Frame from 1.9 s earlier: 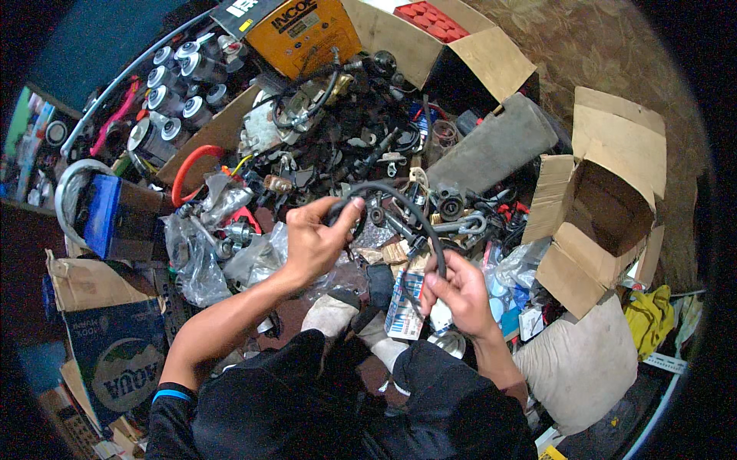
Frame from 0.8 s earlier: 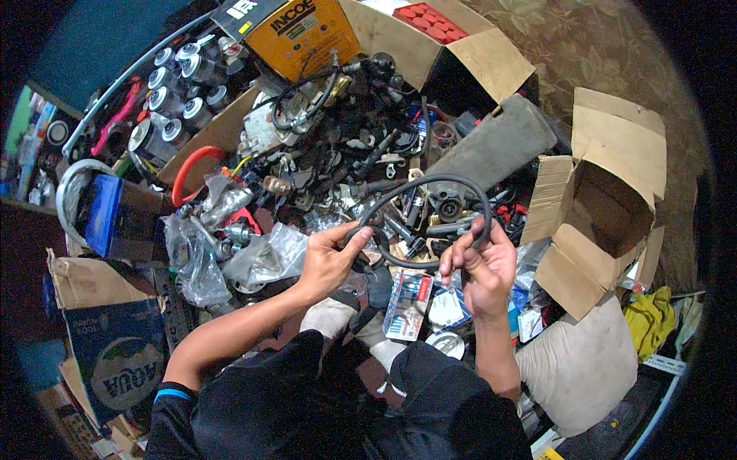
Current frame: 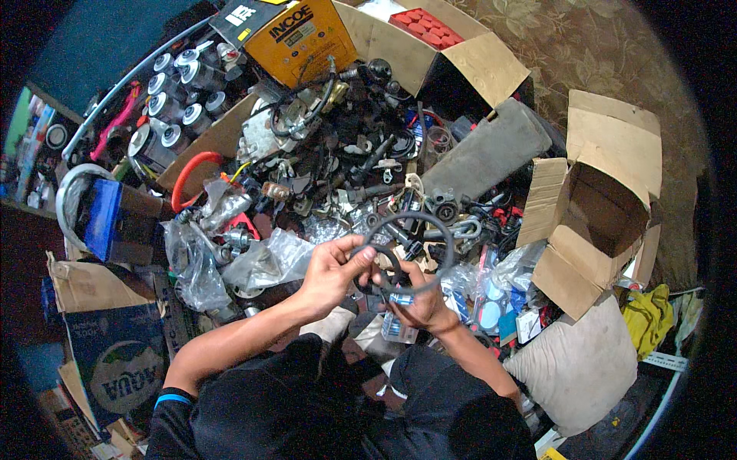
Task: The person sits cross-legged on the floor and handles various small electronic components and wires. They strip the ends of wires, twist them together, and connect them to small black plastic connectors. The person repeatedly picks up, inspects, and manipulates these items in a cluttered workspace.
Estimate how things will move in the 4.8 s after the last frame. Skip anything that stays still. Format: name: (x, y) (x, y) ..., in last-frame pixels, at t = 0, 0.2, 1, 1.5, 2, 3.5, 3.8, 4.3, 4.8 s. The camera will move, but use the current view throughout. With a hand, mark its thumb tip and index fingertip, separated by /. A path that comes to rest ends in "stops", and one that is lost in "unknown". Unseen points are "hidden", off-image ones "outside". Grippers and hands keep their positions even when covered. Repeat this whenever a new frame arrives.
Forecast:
black rubber hose: (405, 247) (348, 234) (330, 268) (360, 287) (363, 277) (368, 275) (359, 254) (384, 228) outside
left hand: (372, 247)/(380, 256) (315, 203)/(326, 226) (314, 225)/(307, 234) (348, 232)/(343, 244) (359, 236)/(352, 249) (358, 231)/(360, 261) (328, 206)/(343, 231) (367, 200)/(354, 231) outside
right hand: (379, 298)/(393, 264) (408, 295)/(424, 293) (471, 276)/(474, 267) (469, 278)/(466, 264) (416, 294)/(410, 275) (378, 290)/(405, 288) (366, 287)/(377, 260) (406, 272)/(396, 246) (399, 162)/(462, 188)

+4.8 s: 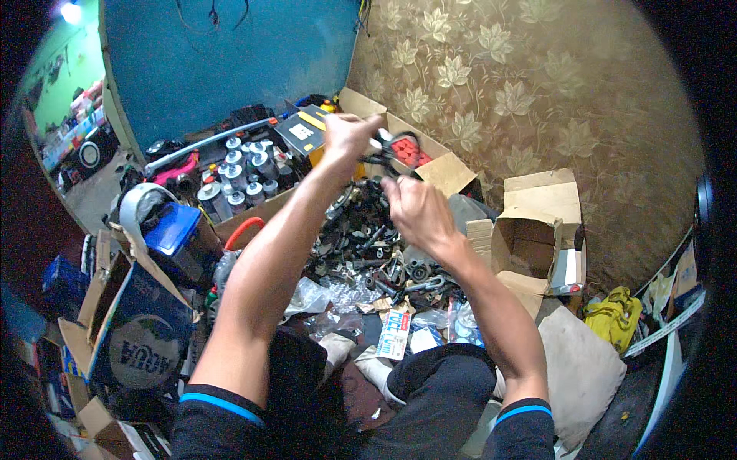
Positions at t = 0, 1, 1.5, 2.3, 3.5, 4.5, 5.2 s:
black rubber hose: (394, 155) (352, 228) (363, 195) (400, 236) (394, 212) (392, 199) (390, 210)
left hand: (377, 121)/(370, 131) (334, 183)/(337, 192) (337, 160)/(341, 166) (391, 206)/(392, 197) (361, 169)/(370, 177) (353, 160)/(368, 175) (379, 176)/(374, 197)
right hand: (386, 185)/(401, 199) (479, 203)/(484, 187) (400, 273)/(398, 260) (453, 251)/(445, 230) (441, 235)/(447, 215) (380, 260)/(396, 245) (373, 252)/(394, 263)

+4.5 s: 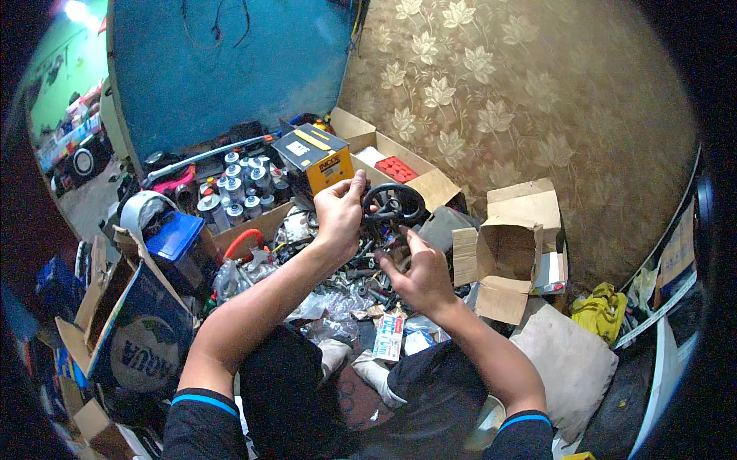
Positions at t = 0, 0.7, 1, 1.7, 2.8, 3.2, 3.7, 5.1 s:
black rubber hose: (391, 204) (390, 214) (340, 233) (377, 227) (393, 212) (405, 223) (413, 222) (416, 242)
left hand: (360, 170)/(372, 183) (379, 186)/(374, 204) (328, 189)/(324, 204) (366, 179)/(372, 201) (371, 163)/(362, 193) (399, 183)/(383, 202) (417, 203)/(399, 218) (423, 227)/(412, 232)
right hand: (383, 254)/(396, 242) (376, 249)/(393, 259) (373, 289)/(394, 292) (455, 224)/(457, 227) (422, 226)/(420, 221) (420, 232)/(419, 214) (417, 233)/(414, 226) (423, 238)/(419, 224)

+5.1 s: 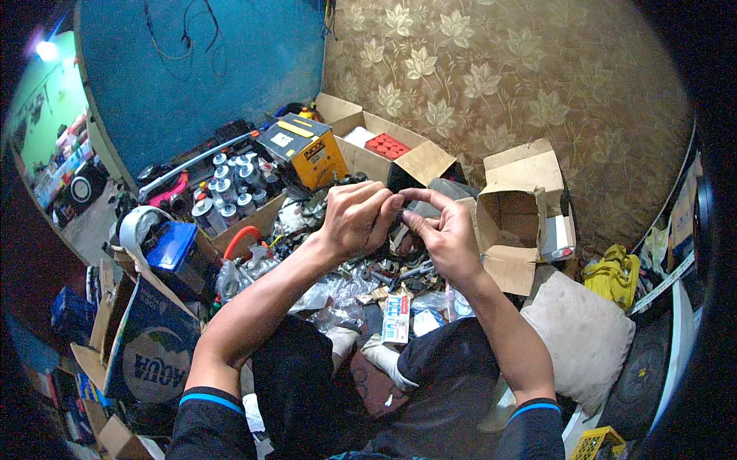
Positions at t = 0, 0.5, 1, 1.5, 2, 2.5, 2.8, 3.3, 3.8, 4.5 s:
black rubber hose: (398, 221) (451, 223) (540, 358) (498, 406) hidden hidden hidden hidden hidden hidden
curved hose with metal fitting: hidden hidden hidden hidden hidden (330, 199) (330, 199) (330, 199) (332, 198) (372, 279)
left hand: (402, 203)/(392, 210) (440, 200)/(438, 194) (508, 272)/(500, 267) (452, 257)/(448, 252) (352, 257)/(348, 254) (316, 269)/(314, 261) (309, 282)/(310, 272) (334, 274)/(333, 271) (325, 216)/(321, 206) (370, 286)/(367, 284)
right hand: (405, 215)/(401, 200) (467, 211)/(455, 210) (529, 363)/(537, 357) (502, 406)/(503, 398) (475, 371)/(479, 366) (455, 350)/(459, 344) (443, 319)/(446, 316) (392, 245)/(394, 242) (372, 320)/(366, 315) (380, 290)/(374, 279)

